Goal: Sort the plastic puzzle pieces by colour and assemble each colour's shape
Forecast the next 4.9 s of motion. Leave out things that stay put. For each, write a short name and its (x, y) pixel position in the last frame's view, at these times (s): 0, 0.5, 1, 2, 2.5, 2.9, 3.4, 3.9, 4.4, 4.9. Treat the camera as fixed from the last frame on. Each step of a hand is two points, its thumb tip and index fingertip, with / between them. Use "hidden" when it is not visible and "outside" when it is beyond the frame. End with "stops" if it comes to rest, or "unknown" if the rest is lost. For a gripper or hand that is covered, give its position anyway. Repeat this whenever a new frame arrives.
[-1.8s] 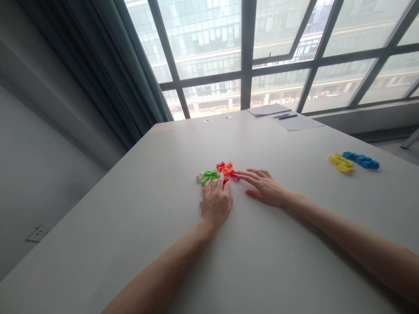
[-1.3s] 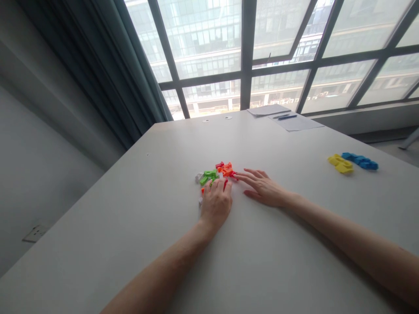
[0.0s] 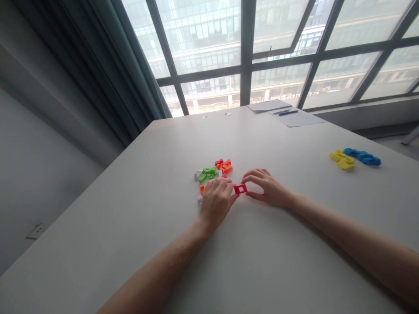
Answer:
red plastic puzzle piece: (240, 188) (254, 171) (250, 176) stops
red plastic puzzle piece: hidden hidden (212, 192) (212, 192) (212, 192) (212, 192) (212, 191) (213, 190) (217, 178) (237, 189)
orange plastic puzzle piece: (202, 189) (202, 189) (202, 189) (202, 187) (213, 183) (236, 199) (232, 196) stops
left hand: (238, 194)/(235, 188) (229, 188)/(229, 182) (205, 189)/(203, 186) (202, 182)/(201, 185) (211, 178)/(210, 181) (232, 192)/(228, 194) (220, 183)/(215, 186) (215, 194)/(209, 191) (219, 182)/(216, 179) (241, 195)/(236, 188)
right hand: (246, 192)/(243, 188) (256, 173)/(255, 171) (254, 177)/(253, 172) (255, 176)/(253, 173) (255, 176)/(253, 172) (255, 177)/(253, 173) (255, 177)/(253, 173) (249, 201)/(237, 199) (246, 198)/(234, 190) (247, 192)/(245, 186)

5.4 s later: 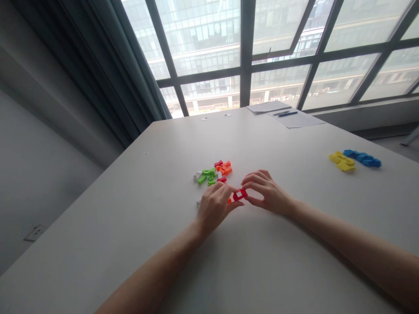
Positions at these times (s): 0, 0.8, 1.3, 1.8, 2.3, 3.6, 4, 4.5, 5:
red plastic puzzle piece: (240, 194) (257, 170) stops
red plastic puzzle piece: (222, 180) (222, 180) (225, 184) (233, 191) (238, 193) (259, 174) (267, 171) stops
left hand: (242, 200)/(236, 194) (226, 196)/(233, 184) (227, 192)/(228, 180) (233, 196)/(237, 187) (237, 198)/(241, 188) (236, 197)/(238, 188) (232, 196)/(238, 190) (217, 177)/(221, 173) (216, 163)/(217, 160)
right hand: (246, 197)/(242, 193) (260, 171)/(262, 172) (259, 172)/(261, 169) (259, 172)/(259, 168) (254, 178)/(252, 174) (261, 173)/(261, 172) (270, 170)/(271, 170) (274, 170)/(268, 168) (276, 169)/(269, 166)

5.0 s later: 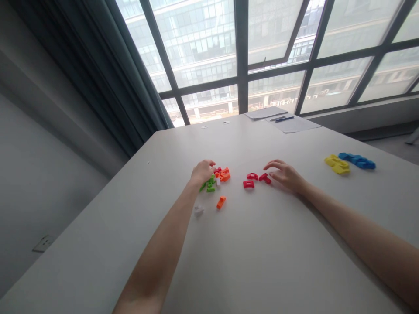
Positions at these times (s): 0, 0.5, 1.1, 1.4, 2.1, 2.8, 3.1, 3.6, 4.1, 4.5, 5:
red plastic puzzle piece: (252, 176) (252, 176) (252, 176) (252, 176) (252, 176) (252, 178) (251, 179) (247, 182) stops
red plastic puzzle piece: (214, 169) (217, 161) (239, 194) (239, 195) (238, 195) (244, 196) stops
left hand: (214, 170)/(216, 167) (219, 166)/(220, 164) (239, 198)/(241, 194) (238, 198)/(240, 194) (237, 199)/(238, 193) (246, 210)/(251, 190) (248, 212)/(252, 191) (249, 213)/(251, 192) (246, 209)/(249, 193) (240, 201)/(241, 194) (240, 201)/(239, 199)
right hand: (271, 174)/(265, 171) (271, 173)/(265, 171) (270, 174)/(264, 172) (263, 175)/(260, 176) (251, 188)/(248, 190) (255, 179)/(253, 178) (254, 179)/(254, 178) (254, 182)/(250, 181) (252, 189)/(248, 182) (255, 189)/(248, 182) (267, 179)/(260, 173)

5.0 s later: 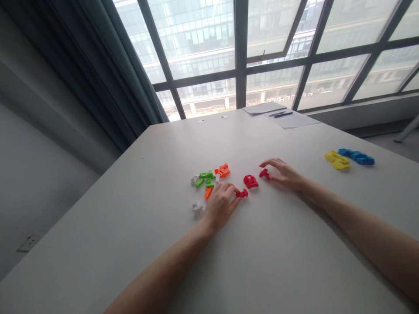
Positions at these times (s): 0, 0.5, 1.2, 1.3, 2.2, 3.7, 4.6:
red plastic puzzle piece: (264, 174) (262, 171) (261, 166) (261, 166) (261, 166) (254, 166) (242, 174)
red plastic puzzle piece: (242, 194) (242, 193) (242, 192) (243, 192) (256, 186) stops
left hand: (240, 198)/(240, 195) (240, 197)/(240, 194) (241, 196)/(239, 194) (241, 197)/(240, 194) (252, 212)/(256, 194) (244, 200)/(247, 187) (239, 194)/(241, 183)
right hand: (269, 175)/(261, 169) (267, 172)/(262, 168) (253, 190)/(248, 186) (251, 194)/(245, 189) (262, 186)/(259, 185) (259, 169)/(259, 167) (247, 170)/(245, 172)

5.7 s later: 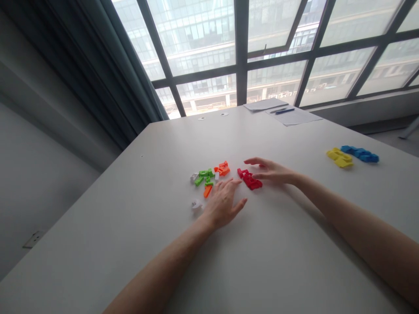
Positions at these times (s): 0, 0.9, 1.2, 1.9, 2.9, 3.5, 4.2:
red plastic puzzle piece: (251, 181) (251, 179) (259, 176) (261, 176) stops
red plastic puzzle piece: (248, 177) (248, 176) (256, 172) stops
red plastic puzzle piece: (242, 173) (242, 172) (250, 168) (251, 169) (251, 169) (250, 168) (254, 168)
red plastic puzzle piece: (255, 185) (255, 184) (263, 180) (265, 181) stops
right hand: (252, 176)/(244, 164) (255, 188)/(241, 170) (263, 185)/(248, 165) (265, 171)/(257, 159) (271, 167)/(264, 163) (266, 187)/(251, 166) (267, 185)/(250, 164)

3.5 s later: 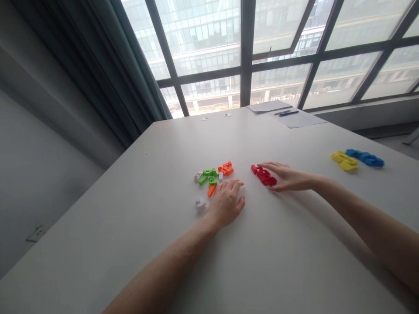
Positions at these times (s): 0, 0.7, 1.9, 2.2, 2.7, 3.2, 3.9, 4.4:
red plastic puzzle piece: (265, 177) (267, 176) (314, 165) (325, 163) (330, 165) stops
red plastic puzzle piece: (262, 173) (264, 172) (310, 162) (320, 159) (325, 161) stops
red plastic puzzle piece: (255, 168) (259, 168) (304, 159) (314, 157) stops
red plastic puzzle piece: (270, 181) (271, 180) (320, 170) (331, 168) (338, 169) stops
left hand: (242, 197)/(245, 186) (242, 197)/(245, 187) (242, 197)/(245, 187) (242, 197)/(245, 187) (242, 196)/(244, 186) (232, 198)/(230, 187) (213, 194)/(208, 189) (214, 191)/(211, 192)

